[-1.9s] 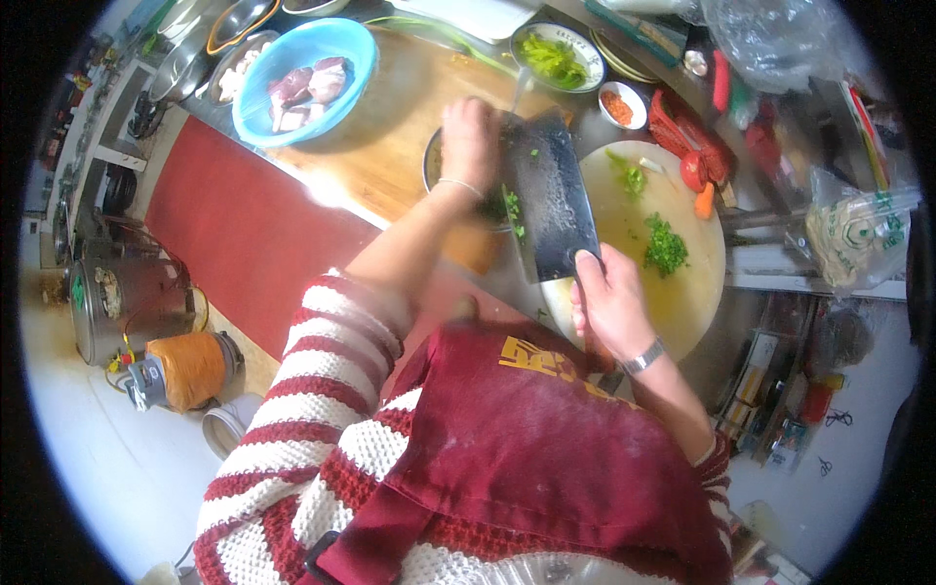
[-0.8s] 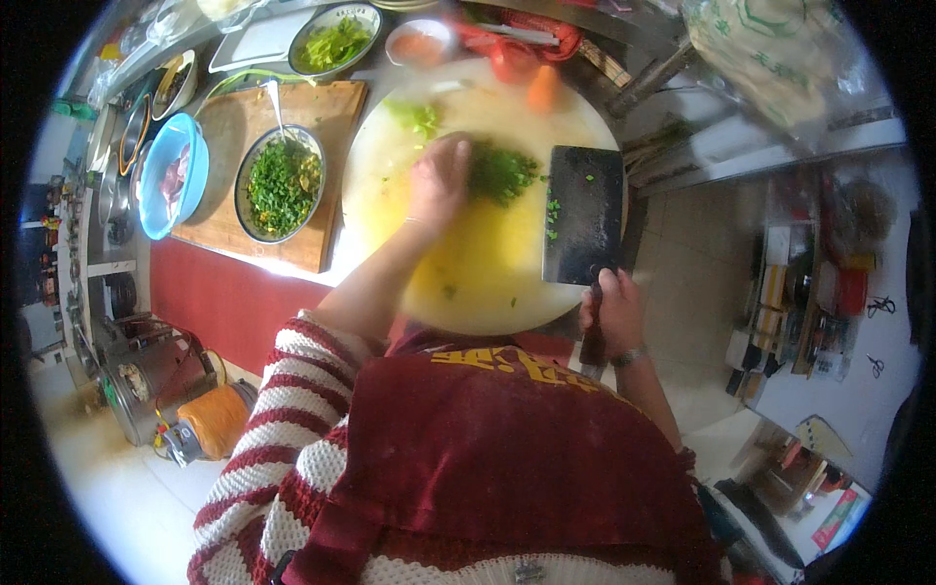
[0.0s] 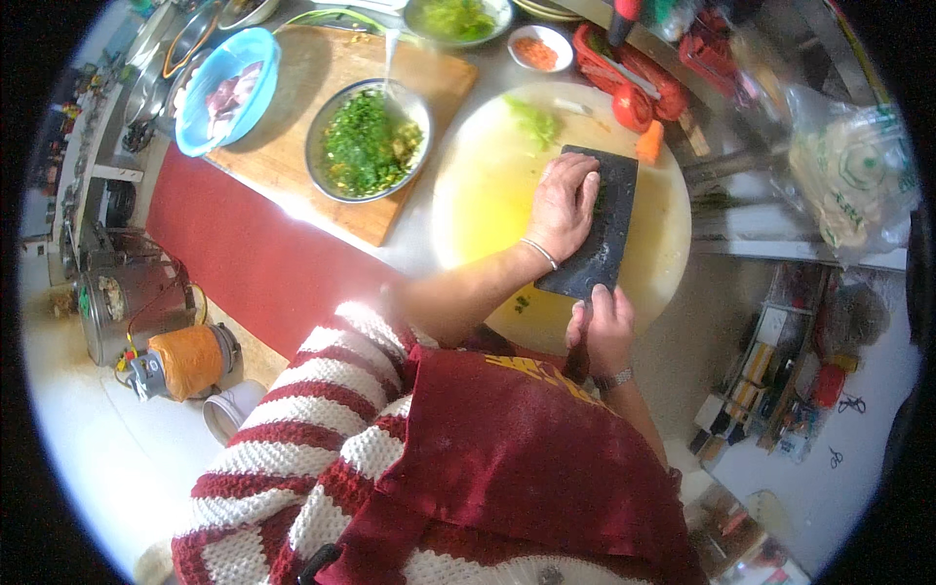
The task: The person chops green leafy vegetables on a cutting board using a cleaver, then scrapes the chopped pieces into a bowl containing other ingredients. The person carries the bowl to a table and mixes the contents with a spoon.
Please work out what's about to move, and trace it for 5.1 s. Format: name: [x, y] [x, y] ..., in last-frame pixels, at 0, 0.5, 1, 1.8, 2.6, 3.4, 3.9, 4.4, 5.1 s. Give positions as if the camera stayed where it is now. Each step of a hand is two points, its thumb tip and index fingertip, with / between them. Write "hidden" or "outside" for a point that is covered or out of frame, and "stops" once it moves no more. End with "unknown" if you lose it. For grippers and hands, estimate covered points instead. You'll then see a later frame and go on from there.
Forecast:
cleaver with wooden handle: [600, 234] [425, 147] [428, 136] [551, 210] [624, 348] [583, 316] [580, 329] [579, 331] [551, 317]
left hand: [592, 177]/[592, 167] [395, 95]/[390, 91] [373, 98]/[373, 84] [430, 166]/[439, 152] [572, 206]/[581, 163] [550, 271]/[557, 215] [535, 315]/[578, 271] [592, 243]/[597, 190] [560, 298]/[556, 234]
right hand: [593, 285]/[590, 296] [441, 193]/[442, 213] [443, 180]/[441, 199] [558, 275]/[545, 284] [612, 396]/[599, 402] [579, 362]/[568, 375] [572, 373]/[562, 382] [569, 377]/[557, 384] [529, 357]/[514, 367]

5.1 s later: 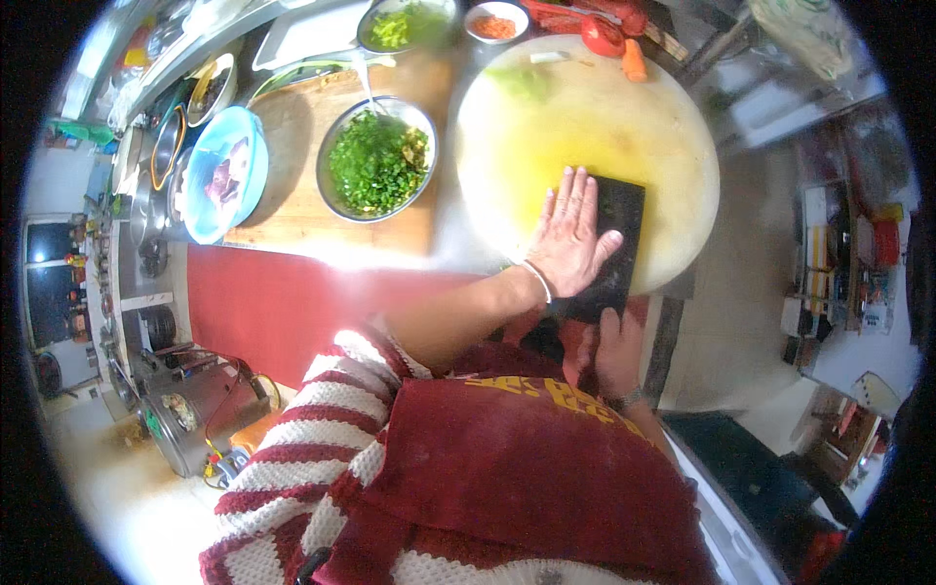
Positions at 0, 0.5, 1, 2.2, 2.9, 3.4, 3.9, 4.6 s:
cleaver with wooden handle: [614, 260] [460, 163] [407, 122] [395, 115] [467, 67] [434, 168] [542, 170] [654, 158]
left hand: [615, 236]/[586, 178] [317, 91]/[363, 71] [379, 163]/[368, 119] [352, 122]/[355, 86] [329, 174]/[339, 147] [271, 197]/[253, 176] [328, 169]/[322, 152] [349, 173]/[353, 168]
right hand: [608, 308]/[598, 325] [493, 217]/[491, 238] [421, 174]/[421, 191] [402, 160]/[405, 175] [471, 82]/[476, 107] [545, 227]/[521, 206] [631, 239]/[628, 219] [672, 225]/[685, 208]

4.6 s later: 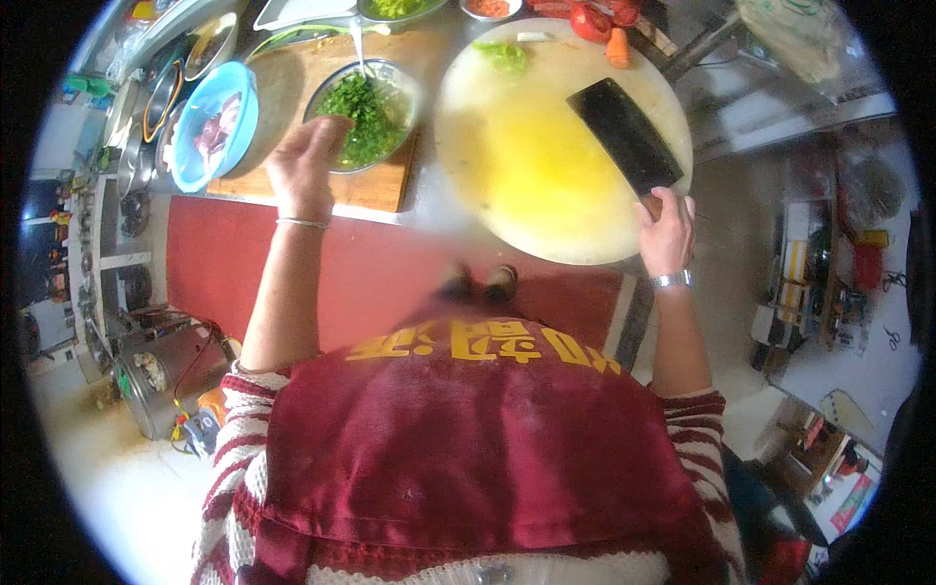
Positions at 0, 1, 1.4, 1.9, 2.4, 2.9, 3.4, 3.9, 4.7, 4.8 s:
left hand: [333, 125]/[338, 122] [455, 246]/[459, 233] [383, 250]/[389, 216] [275, 80]/[334, 69] [275, 67]/[315, 73] [396, 69]/[396, 68] [386, 65]/[390, 63] [378, 77]/[386, 73] [373, 82]/[380, 82] [371, 82]/[377, 83]
right hand: [643, 207]/[656, 192] [491, 248]/[479, 248] [471, 249]/[452, 263] [293, 103]/[293, 94] [343, 104]/[358, 90] [462, 114]/[468, 124] [432, 50]/[429, 45] [423, 53]/[425, 46] [422, 66]/[423, 64] [423, 64]/[423, 63]

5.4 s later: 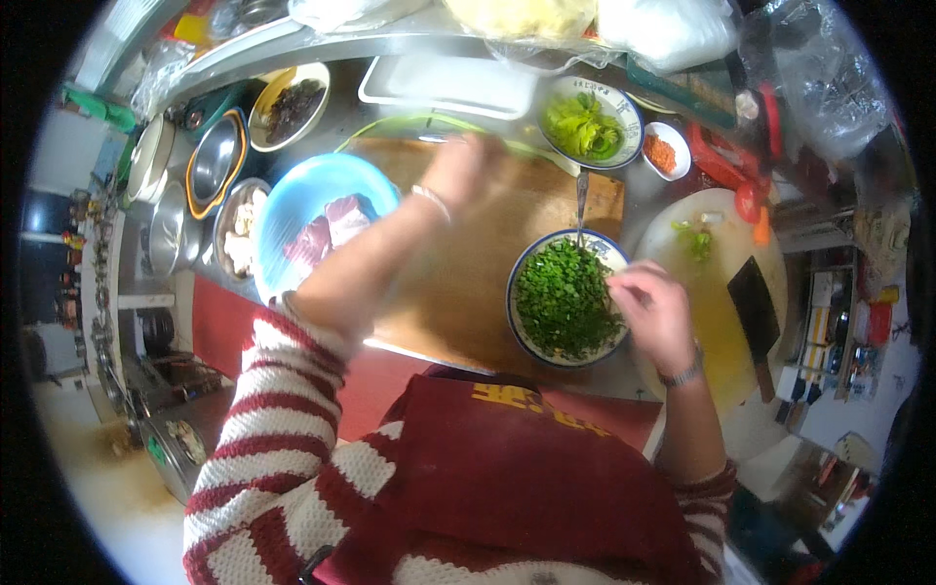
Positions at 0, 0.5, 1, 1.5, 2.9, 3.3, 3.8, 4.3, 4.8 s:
left hand: [486, 170]/[499, 161] [459, 134]/[458, 133] [498, 161]/[507, 154] [479, 165]/[501, 156] [478, 137]/[484, 143] [467, 146]/[479, 149] [468, 142]/[479, 143] [477, 143]/[485, 147] [497, 147]/[495, 147]
right hand: [617, 288]/[615, 282] [623, 353]/[623, 348] [629, 361]/[628, 355] [633, 372]/[631, 367] [636, 381]/[633, 377] [636, 375]/[633, 371] stops

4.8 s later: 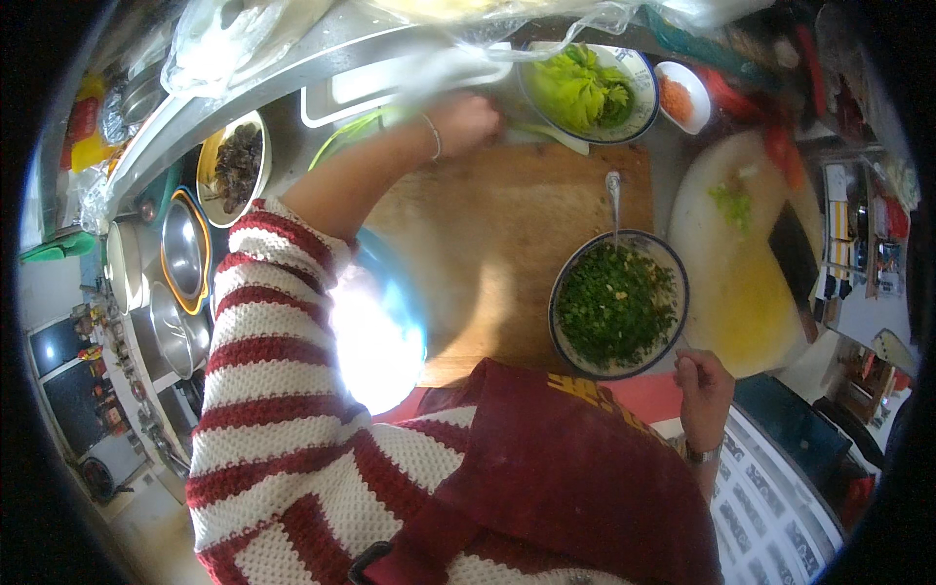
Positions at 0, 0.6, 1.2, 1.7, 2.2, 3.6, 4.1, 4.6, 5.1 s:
blue-rimmed bowl of chopped greens: [619, 303] [619, 303] [619, 303] [619, 303] [619, 303] [619, 303] [619, 303] [619, 303] [619, 282]
left hand: [484, 131]/[481, 131] [485, 129]/[492, 125] [509, 146]/[512, 134] [505, 138]/[507, 133] [510, 144]/[515, 135] [517, 114]/[511, 107] [613, 328]/[623, 322] [633, 377]/[659, 360] [581, 348]/[568, 308]
right hand: [685, 361]/[680, 357] [688, 365]/[685, 360] [687, 367]/[686, 361] [684, 370]/[681, 363] [685, 371]/[680, 363] [674, 379]/[673, 371] [683, 389]/[681, 379] [708, 389]/[706, 384] [603, 201]/[618, 181]

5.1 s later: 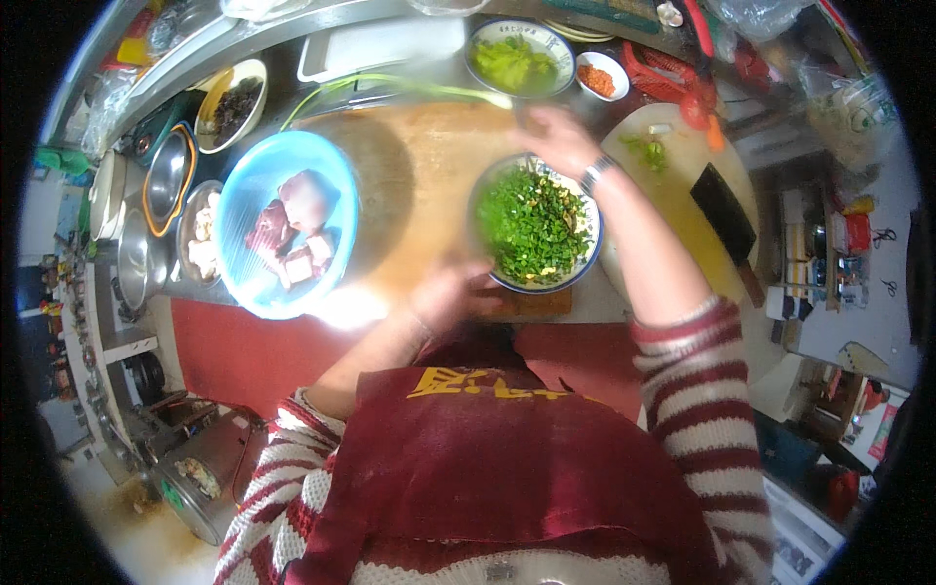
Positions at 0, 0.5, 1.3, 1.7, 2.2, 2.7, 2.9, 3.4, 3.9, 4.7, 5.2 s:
blue-rimmed bowl of chopped greens: [535, 224] [539, 226] [764, 398] [795, 418] [834, 380] [841, 353] [843, 342] [871, 327] [871, 329] [873, 362] [869, 379]
metal spoon: [526, 143] [584, 226] [776, 428] [816, 459] [849, 424] [867, 388] [873, 366] [892, 347] [882, 341] [889, 367] [886, 386]
left hand: [490, 263]/[484, 241] [516, 285]/[515, 264] [756, 401]/[740, 382] [794, 408]/[781, 403] [834, 362]/[825, 368] [841, 330]/[830, 336] [843, 322]/[834, 315] [873, 311]/[863, 314] [866, 317]/[865, 314] [873, 349]/[869, 347] [873, 361]/[868, 365]
right hand: [512, 137]/[529, 129] [576, 240]/[575, 233] [777, 420]/[765, 411] [810, 464]/[806, 452] [843, 432]/[840, 422] [863, 395]/[861, 390] [870, 376]/[865, 373] [890, 352]/[887, 349] [881, 349]/[878, 345] [886, 370]/[885, 369] [884, 386]/[882, 386]

